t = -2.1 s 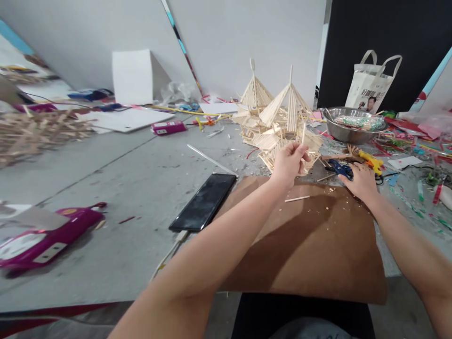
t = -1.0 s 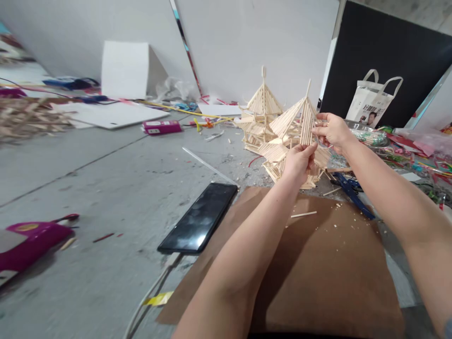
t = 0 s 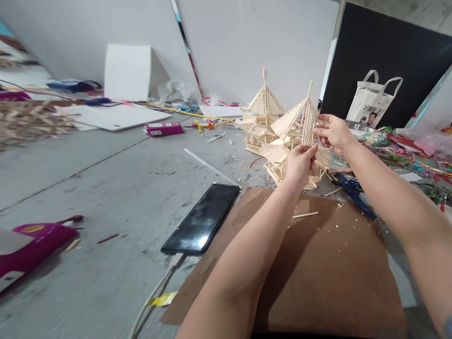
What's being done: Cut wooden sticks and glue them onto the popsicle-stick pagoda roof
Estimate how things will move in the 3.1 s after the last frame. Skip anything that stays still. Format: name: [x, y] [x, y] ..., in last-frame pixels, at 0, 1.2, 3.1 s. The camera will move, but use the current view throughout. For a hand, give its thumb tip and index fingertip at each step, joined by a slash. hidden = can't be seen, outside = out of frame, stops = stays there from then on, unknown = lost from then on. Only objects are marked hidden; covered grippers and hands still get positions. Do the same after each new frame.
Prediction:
thin wooden stick: [312, 135] [313, 135] [331, 144]
left hand: [236, 149]/[231, 158] [237, 149]/[231, 157] [252, 156]/[245, 163]

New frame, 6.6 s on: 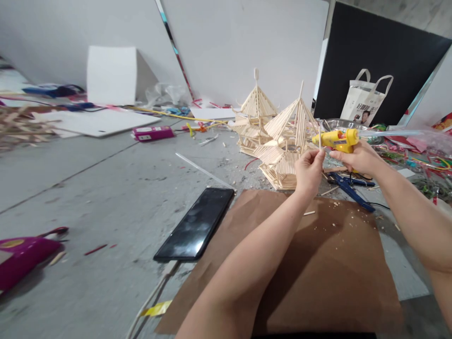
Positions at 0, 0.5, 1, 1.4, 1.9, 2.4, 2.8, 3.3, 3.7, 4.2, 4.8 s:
yellow hot glue gun: [341, 138] [382, 152] hidden hidden hidden hidden hidden hidden hidden hidden hidden
thin wooden stick: [320, 140] [317, 142] [311, 140] [307, 138] [304, 134] stops
left hand: [243, 154]/[244, 160] [239, 155]/[240, 160] [238, 152]/[238, 158] [233, 149]/[232, 156] [230, 147]/[227, 158] stops
right hand: [248, 159]/[251, 159] [289, 155]/[290, 161] unknown

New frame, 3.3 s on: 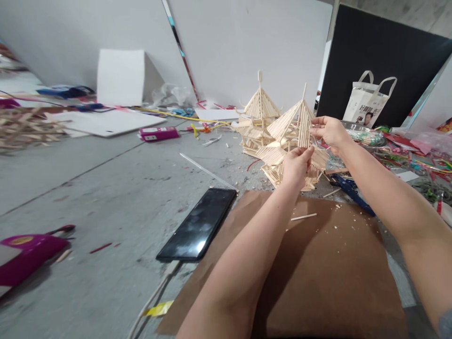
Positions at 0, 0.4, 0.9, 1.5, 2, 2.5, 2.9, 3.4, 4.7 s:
left hand: [232, 150]/[228, 161] [232, 153]/[229, 161] [231, 152]/[228, 160] [233, 151]/[228, 160] [232, 151]/[228, 160] [231, 151]/[227, 160] [232, 150]/[227, 160] [235, 153]/[230, 159] [255, 195]/[250, 200]
right hand: [229, 137]/[231, 130] [229, 136]/[232, 130] [229, 137]/[230, 132] [229, 137]/[230, 133] [228, 137]/[230, 133] [228, 137]/[230, 133] [228, 137]/[230, 133] [227, 138]/[231, 133] [234, 216]/[232, 215]

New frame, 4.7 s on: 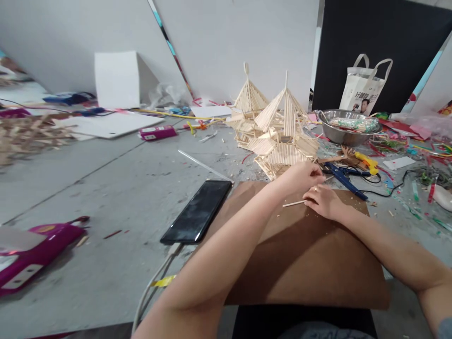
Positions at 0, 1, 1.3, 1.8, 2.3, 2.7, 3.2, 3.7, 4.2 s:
thin wooden stick: [296, 202] [301, 131] [298, 128] [289, 126] stops
left hand: [242, 181]/[238, 187] [222, 150]/[227, 152] [220, 146]/[225, 154] [218, 146]/[224, 153] [218, 145]/[223, 152] [219, 146]/[222, 151] stops
right hand: [226, 203]/[225, 203] [244, 137]/[244, 138] [224, 128]/[226, 126] [217, 129]/[219, 121] [216, 131]/[217, 123] [216, 131]/[217, 123] [214, 125]/[216, 120] stops

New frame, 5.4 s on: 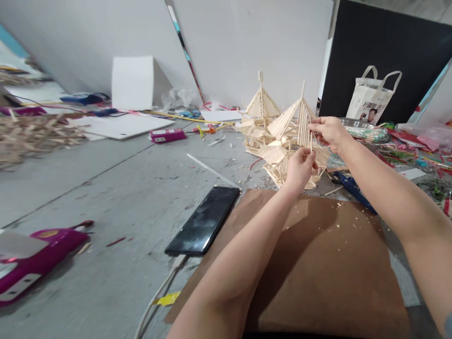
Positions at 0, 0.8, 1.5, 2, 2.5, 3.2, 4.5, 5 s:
blue-handled cutter: [352, 190] [352, 190] [352, 190] [352, 190] [352, 190] [365, 191] [382, 192] [352, 195]
thin wooden stick: [311, 139] [312, 140] [311, 137] [310, 137] [315, 141] [339, 180] [345, 208] [325, 188]
left hand: [235, 157]/[233, 161] [234, 157]/[234, 161] [233, 154]/[231, 159] [231, 152]/[232, 158] [235, 153]/[233, 160] [250, 184]/[246, 190] [262, 215]/[255, 217] [243, 198]/[237, 204]
right hand: [228, 132]/[229, 132] [229, 133]/[230, 132] [230, 137]/[231, 133] [230, 136]/[230, 133] [258, 143]/[259, 139] [281, 194]/[282, 192] [284, 209]/[264, 198] [270, 209]/[265, 191]

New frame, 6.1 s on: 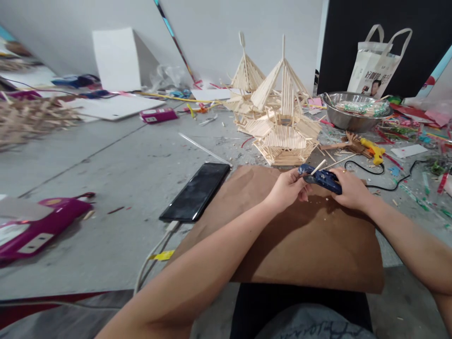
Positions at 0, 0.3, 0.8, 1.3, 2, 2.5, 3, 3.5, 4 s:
blue-handled cutter: [323, 179] [323, 179] [322, 180] [322, 180] [321, 181] [321, 181] [349, 188] [350, 188] [352, 191]
thin wooden stick: [317, 169] [318, 169] [317, 167] [316, 168] [315, 168] [314, 167] [324, 177] [326, 179] [327, 181]
left hand: [234, 180]/[227, 185] [233, 181]/[226, 185] [234, 180]/[225, 185] [229, 180]/[224, 191] [226, 181]/[224, 191] [225, 180]/[223, 192] [233, 188]/[226, 198] [233, 189]/[228, 195] [234, 189]/[228, 195]
right hand: [251, 195]/[245, 178] [252, 197]/[246, 180] [250, 197]/[247, 184] [249, 198]/[244, 180] [250, 198]/[245, 183] [249, 198]/[247, 187] [262, 200]/[265, 201] stops

